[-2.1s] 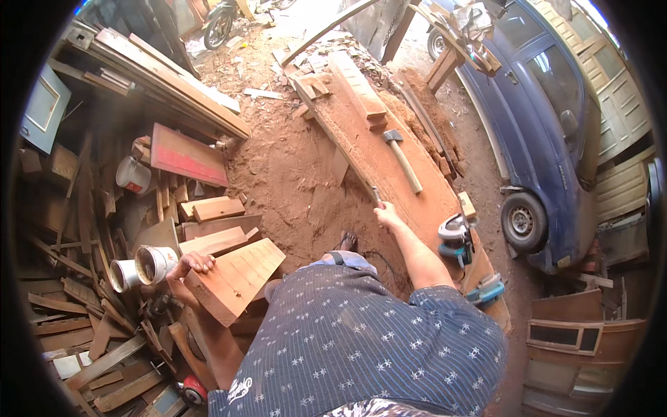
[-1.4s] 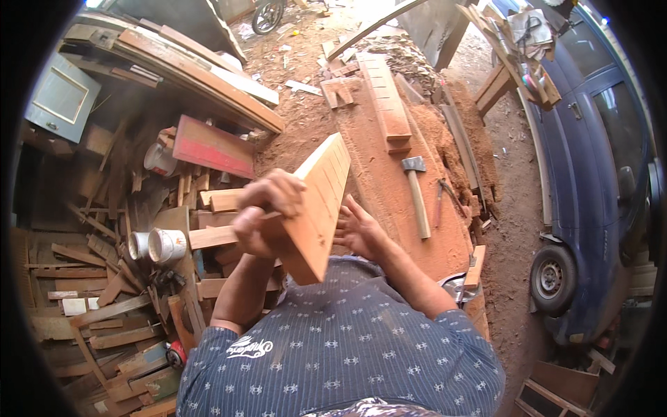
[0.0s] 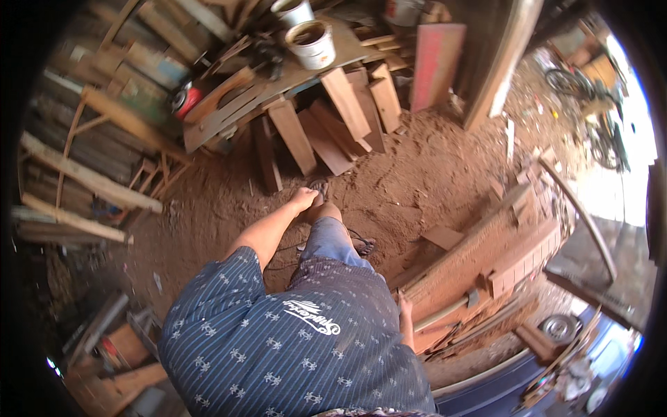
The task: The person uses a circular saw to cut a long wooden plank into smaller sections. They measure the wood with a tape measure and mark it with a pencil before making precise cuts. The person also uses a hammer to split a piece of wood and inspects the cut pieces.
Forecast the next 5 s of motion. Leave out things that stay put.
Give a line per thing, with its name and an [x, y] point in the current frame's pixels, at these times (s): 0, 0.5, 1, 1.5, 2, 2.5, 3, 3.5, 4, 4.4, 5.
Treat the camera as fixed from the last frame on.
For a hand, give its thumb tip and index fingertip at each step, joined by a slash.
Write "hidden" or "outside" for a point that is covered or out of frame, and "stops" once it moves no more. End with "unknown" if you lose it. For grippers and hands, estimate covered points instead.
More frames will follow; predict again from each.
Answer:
long wooden plank: [267, 154] [267, 154] [273, 153] [261, 166] [310, 164] [457, 235] [502, 234] [485, 233] [489, 235] [484, 239] [484, 239]
teal circular saw: [375, 368] [375, 368] [375, 368] [375, 368] [375, 368] [375, 368] [375, 368] [375, 368] [375, 368] [375, 368] [370, 380]
left hand: [319, 191]/[318, 199] [285, 171]/[282, 173] [277, 151]/[265, 147] [261, 173]/[255, 169] [296, 182]/[292, 167] [442, 230]/[463, 218] [472, 207]/[472, 194] [428, 125]/[414, 120] [469, 166]/[459, 162] [460, 172]/[450, 166] [467, 234]/[466, 225]
right hand: [399, 293]/[396, 294] [389, 251]/[390, 253] [363, 251]/[367, 257] [365, 232]/[369, 237] [368, 235]/[375, 234] [422, 245]/[451, 234] [474, 262]/[481, 268] [466, 250]/[473, 259] [465, 265]/[467, 275] [350, 328]/[348, 332] [361, 357]/[364, 364]

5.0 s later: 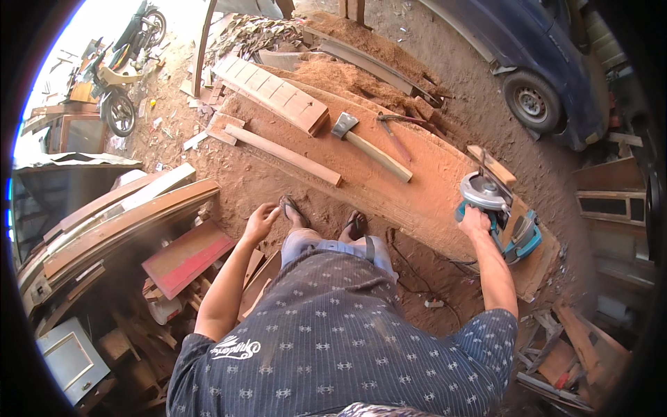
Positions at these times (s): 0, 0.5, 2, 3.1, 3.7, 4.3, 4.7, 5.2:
teal circular saw: [484, 202] [387, 227] [338, 215] [323, 207] [315, 202] [304, 196] [300, 193] [290, 187]
left hand: [279, 211]/[275, 207] [365, 191]/[360, 198] [332, 203]/[330, 199] [320, 196]/[320, 193] [317, 192]/[317, 190] [309, 191]/[309, 190] [301, 190]/[302, 188] [292, 187]/[294, 185]
right hand: [460, 222]/[469, 208] [397, 251]/[399, 239] [353, 233]/[361, 225] [343, 226]/[348, 218] [335, 220]/[340, 214] [326, 217]/[331, 211] [317, 217]/[322, 210] [309, 211]/[314, 205]

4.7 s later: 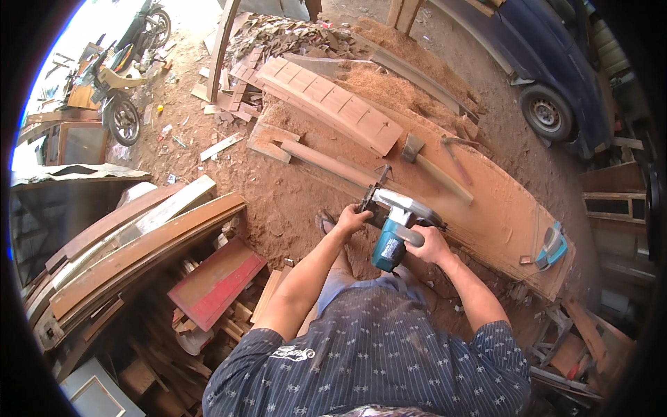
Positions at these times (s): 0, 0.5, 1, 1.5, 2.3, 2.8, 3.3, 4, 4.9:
teal circular saw: [398, 224] [388, 220] [377, 217] [371, 214] [361, 211] [352, 206] [345, 202] [332, 197] [316, 188]
left hand: [371, 213]/[367, 210] [361, 210]/[359, 206] [353, 206]/[350, 202] [343, 200]/[343, 198] [334, 195]/[335, 194] [328, 192]/[328, 191] [321, 190]/[321, 188] [311, 184]/[311, 183] [294, 178]/[296, 177]
right hand: [407, 245]/[409, 237] [399, 240]/[401, 233] [385, 236]/[390, 229] [377, 230]/[381, 222] [367, 226]/[370, 217] [358, 222]/[361, 214] [350, 218]/[354, 210] [337, 211]/[341, 204] [316, 203]/[323, 196]

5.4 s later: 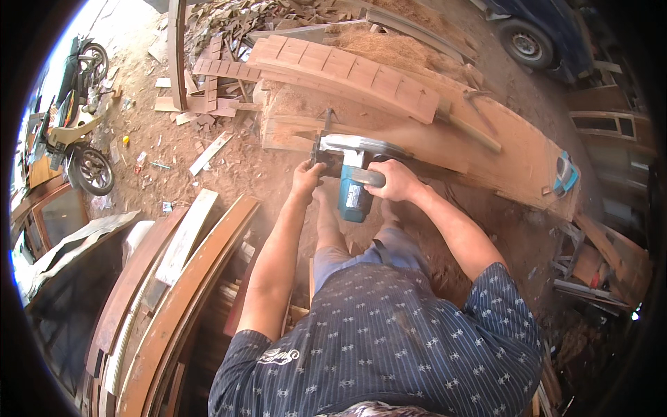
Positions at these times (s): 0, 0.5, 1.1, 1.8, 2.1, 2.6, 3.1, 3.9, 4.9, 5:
long wooden plank: [415, 157] [415, 157] [415, 157] [415, 157] [415, 157] [400, 152] [468, 144] [380, 145] [387, 142] [387, 142]
teal circular saw: [354, 171] [343, 171] [327, 168] [317, 169] [451, 164] [557, 159] [525, 163] [532, 165] stops
left hand: [323, 164]/[321, 162] [311, 163]/[311, 161] [298, 162]/[299, 159] [282, 161]/[280, 159] [376, 153]/[369, 145] [427, 175]/[433, 153] [451, 156]/[448, 134] [321, 218]/[310, 216] [315, 232]/[315, 234] [334, 241]/[333, 246]
right hand: [369, 188]/[372, 178] [354, 189]/[358, 176] [338, 189]/[342, 175] [332, 193]/[334, 177] [456, 184]/[459, 169] [545, 147]/[542, 135] [502, 173]/[499, 171] [422, 160]/[422, 146] [501, 166]/[502, 164] [504, 172]/[502, 170]

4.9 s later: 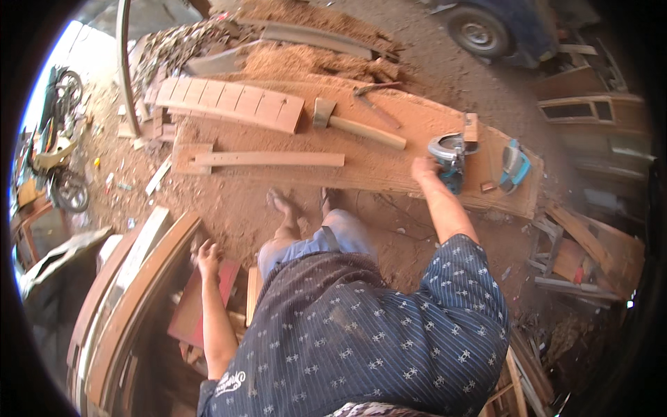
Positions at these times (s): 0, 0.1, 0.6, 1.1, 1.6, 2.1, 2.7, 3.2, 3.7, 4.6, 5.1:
teal circular saw: [450, 158] [450, 158] [481, 165] [410, 198] [381, 194] [373, 188] [364, 185] [354, 186] [346, 187] [324, 186] [310, 185]
left hand: [211, 242]/[215, 244] [227, 251]/[230, 255] [279, 215]/[275, 228] [375, 173]/[370, 179] [353, 188]/[345, 188] [344, 184]/[338, 185] [332, 183]/[328, 183] [324, 181]/[320, 183] [315, 182]/[311, 183] [294, 181]/[292, 182] [280, 181]/[279, 181]
right hand: [419, 166]/[423, 163] [427, 171]/[427, 171] [469, 165]/[474, 157] [429, 223]/[425, 207] [403, 211]/[403, 202] [392, 204]/[391, 193] [382, 203]/[382, 193] [373, 202]/[372, 192] [363, 201]/[364, 192] [338, 200]/[337, 191] [320, 199]/[322, 191]

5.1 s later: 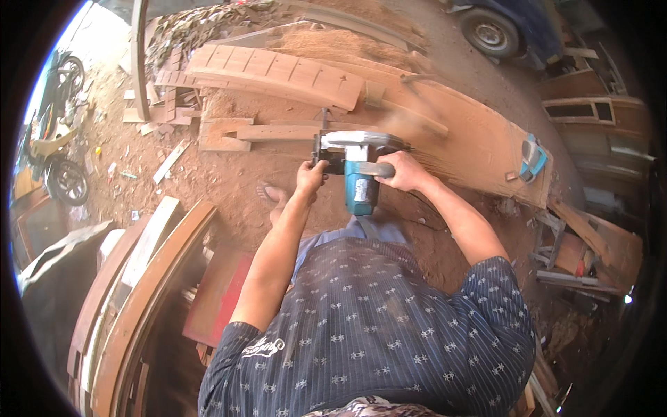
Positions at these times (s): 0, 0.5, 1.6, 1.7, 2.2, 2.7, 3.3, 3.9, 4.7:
teal circular saw: [360, 167] [342, 165] [303, 160] [302, 160] [282, 159] [270, 160] [240, 162] [485, 104] [482, 136]
left hand: [326, 162]/[321, 163] [307, 160]/[304, 162] [273, 156]/[272, 159] [271, 156]/[269, 160] [252, 157]/[253, 159] [242, 158]/[243, 159] [211, 161]/[215, 163] [332, 140]/[322, 151] [313, 173]/[312, 178]
right hand: [379, 179]/[381, 170] [360, 178]/[359, 170] [319, 172]/[318, 163] [316, 172]/[314, 163] [293, 172]/[294, 163] [278, 173]/[277, 163] [247, 177]/[246, 161] [510, 97]/[492, 92] [460, 151]/[460, 147]

